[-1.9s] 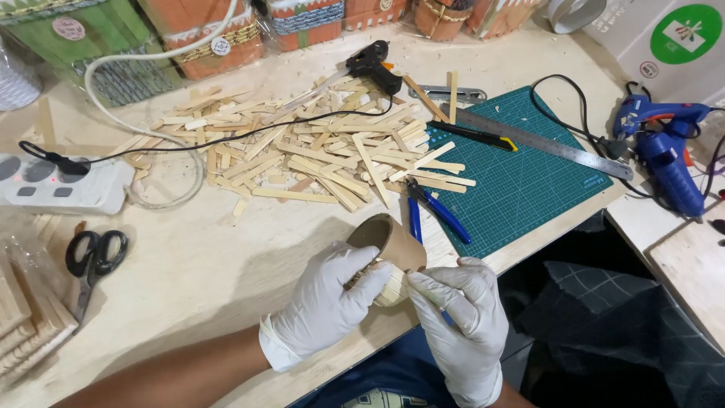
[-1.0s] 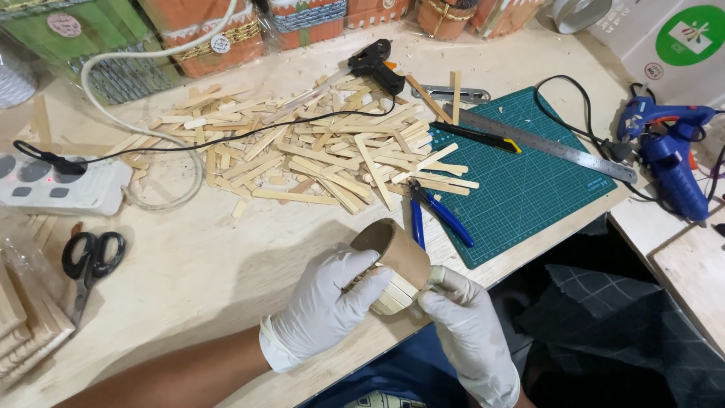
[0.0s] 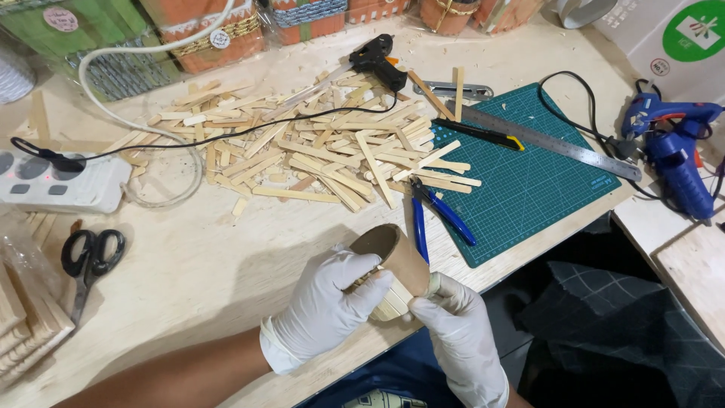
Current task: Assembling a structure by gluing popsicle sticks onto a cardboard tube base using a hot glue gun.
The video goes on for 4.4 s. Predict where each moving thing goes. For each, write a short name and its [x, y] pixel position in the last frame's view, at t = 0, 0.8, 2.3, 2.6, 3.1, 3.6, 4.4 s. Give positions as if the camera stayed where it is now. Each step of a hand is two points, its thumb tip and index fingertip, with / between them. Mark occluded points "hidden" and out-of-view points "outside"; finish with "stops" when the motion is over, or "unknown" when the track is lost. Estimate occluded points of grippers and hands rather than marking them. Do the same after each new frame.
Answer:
cardboard tube covered with popsicle sticks: [390, 269] [395, 269] [405, 259] [410, 264] [399, 248] [404, 252] [360, 168]
left hand: [390, 272]/[362, 292] [375, 259]/[363, 292] [387, 279]/[384, 272] [398, 291]/[391, 285] [389, 264]/[375, 258] [388, 285]/[406, 265] [340, 195]/[343, 160]
right hand: [412, 302]/[411, 304] [421, 295]/[412, 292] [447, 275]/[440, 296] [439, 283]/[436, 304] [476, 261]/[415, 290] [446, 276]/[436, 263] [425, 88]/[426, 87]

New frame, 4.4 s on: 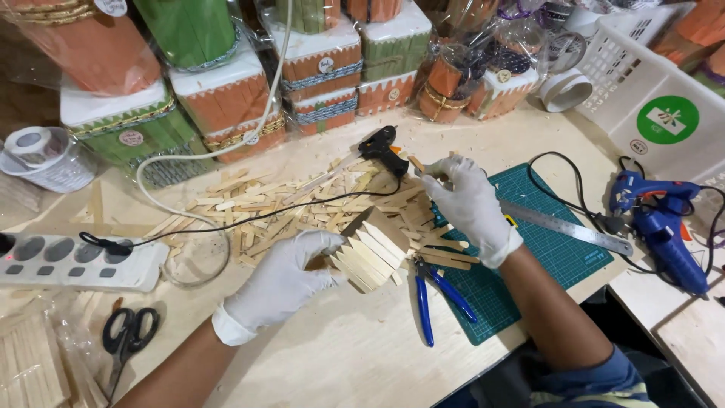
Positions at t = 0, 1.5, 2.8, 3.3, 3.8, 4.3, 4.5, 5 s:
cardboard tube covered with popsicle sticks: [368, 249] [359, 264] [387, 331] stops
wooden popsicle stick: hidden hidden hidden hidden [426, 202] [433, 193] [436, 187] [428, 194]
left hand: [350, 279]/[353, 246] [332, 296]/[336, 259] [379, 392]/[379, 331] [315, 232]/[319, 221] [329, 240]/[335, 234] stops
right hand: [423, 181]/[425, 178] [498, 211]/[507, 210] [419, 188]/[419, 178] [425, 209]/[425, 193] [431, 196]/[427, 185] [445, 180]/[446, 166] [461, 167]/[463, 157] [454, 169]/[453, 160]

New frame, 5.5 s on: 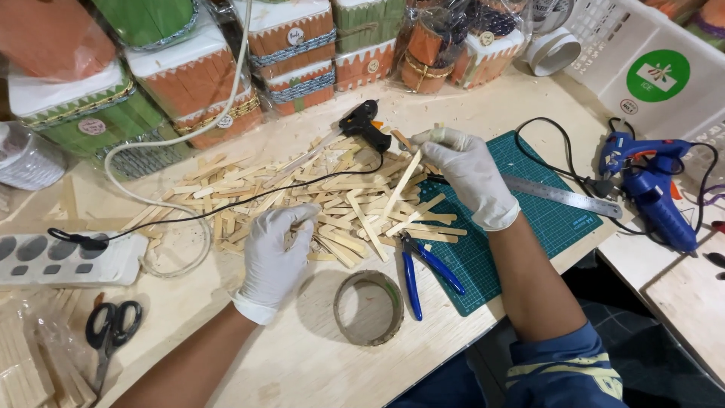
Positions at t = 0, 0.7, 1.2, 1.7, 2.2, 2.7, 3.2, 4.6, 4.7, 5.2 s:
black and yellow utility knife: [441, 179] [441, 179] [441, 179] [441, 179] [441, 179] [457, 197] [365, 178] [371, 116] [362, 117] [349, 133]
wooden popsicle stick: [401, 187] [384, 205] [384, 205] [384, 205] [384, 205] [384, 205] hidden hidden hidden hidden
pale wooden popsicle stick: [416, 214] [417, 207] [431, 169] [367, 238] [317, 200] [332, 183] [343, 180] [343, 182] [343, 182] [353, 188]
left hand: [310, 223]/[318, 213] [307, 220]/[315, 209] [316, 222]/[321, 211] [312, 217]/[322, 206] [316, 216]/[327, 224] [326, 199]/[339, 194] [340, 199]/[357, 198] [338, 192]/[356, 199] [339, 192]/[358, 199] [347, 196]/[367, 200]
right hand: [416, 145]/[410, 136] [419, 200]/[419, 194] [438, 138]/[435, 127] [390, 195]/[382, 198] [456, 182]/[463, 171] [462, 189]/[474, 178] [418, 197]/[393, 176] [405, 157]/[399, 145] [404, 162]/[394, 153] [398, 171]/[387, 185]

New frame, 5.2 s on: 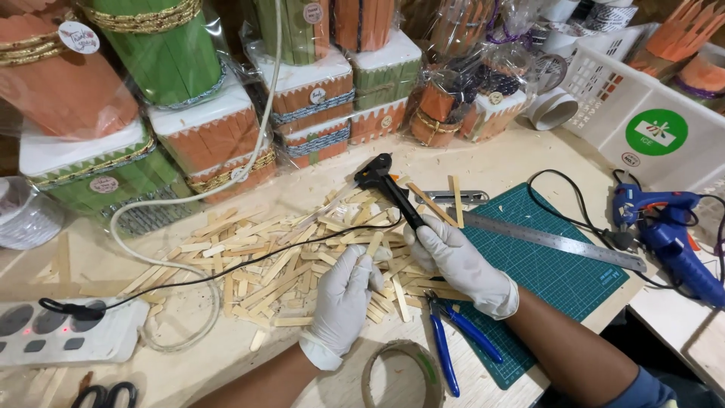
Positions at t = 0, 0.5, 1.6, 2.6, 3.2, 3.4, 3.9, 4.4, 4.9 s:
black and yellow utility knife: [408, 211] [400, 215] [344, 257] [381, 258] [394, 249] [446, 202] [412, 239] [392, 247] [395, 249]
pale wooden popsicle stick: [373, 248] [370, 249] [371, 258] [376, 284] [369, 279] [372, 293] [359, 263] [371, 272] [378, 288]
left hand: [367, 257]/[387, 260] [362, 257]/[376, 273] [369, 251]/[388, 269] [375, 261]/[384, 287] [365, 250]/[373, 274] [375, 263]/[380, 292] [362, 230]/[380, 269] [374, 250]/[390, 264] [377, 260]/[381, 284]
right hand: [419, 230]/[408, 244] [423, 231]/[422, 257] [409, 255]/[395, 239] [411, 262]/[416, 252] [406, 245]/[421, 238] [451, 192]/[457, 194] [424, 237]/[422, 238] [407, 249]/[409, 244] [412, 253]/[422, 246]

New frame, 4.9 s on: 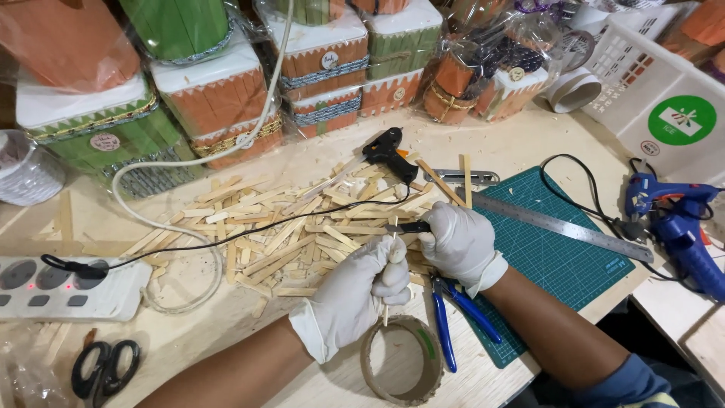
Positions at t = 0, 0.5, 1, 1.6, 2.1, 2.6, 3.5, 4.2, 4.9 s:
black and yellow utility knife: [426, 227] [447, 202] [425, 227] [438, 208] [453, 199] [427, 233] [447, 191] [430, 231] [431, 233]
pale wooden popsicle stick: [391, 266] [387, 230] [390, 233] [397, 278] [392, 232] [393, 238] [404, 239] [387, 256] [390, 268]
left hand: [391, 238]/[395, 263] [381, 232]/[400, 249] [388, 234]/[407, 248] [401, 251]/[417, 273] [385, 228]/[411, 252] [391, 238]/[399, 249] [401, 242]/[412, 266] [391, 234]/[403, 241] [396, 243]/[400, 262]
right hand: [425, 233]/[436, 226] [450, 209]/[450, 212] [428, 233]/[425, 226] [436, 218]/[438, 214] [457, 202]/[454, 210] [431, 237]/[428, 228] [451, 195]/[451, 194] [431, 236]/[430, 228] [430, 240]/[436, 226]

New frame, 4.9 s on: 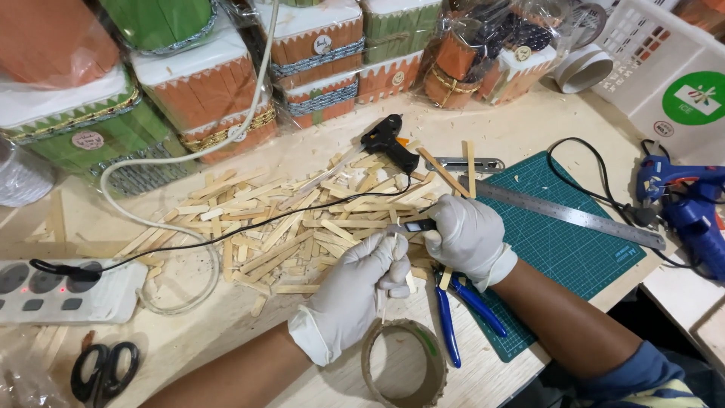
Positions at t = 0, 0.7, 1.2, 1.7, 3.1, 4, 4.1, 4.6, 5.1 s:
black and yellow utility knife: [431, 224] [429, 219] [426, 228] [458, 181] [429, 236] [428, 229] [428, 229] [428, 232] [451, 213]
pale wooden popsicle stick: [389, 263] [386, 225] [392, 250] [401, 237] [394, 275] [393, 235] [394, 235] [397, 236] [403, 235]
left hand: [394, 237]/[398, 256] [385, 223]/[397, 237] [392, 238]/[406, 256] [397, 241]/[408, 267] [400, 246]/[411, 264] [392, 237]/[404, 248] [393, 239]/[398, 255] [394, 245]/[400, 259] [404, 240]/[411, 256]
right hand: [430, 232]/[436, 217] [434, 226]/[429, 219] [429, 235]/[430, 226] [463, 189]/[461, 191] [433, 242]/[429, 225] [432, 235]/[428, 220] [431, 235]/[427, 221] [431, 241]/[430, 222] [457, 217]/[448, 214]

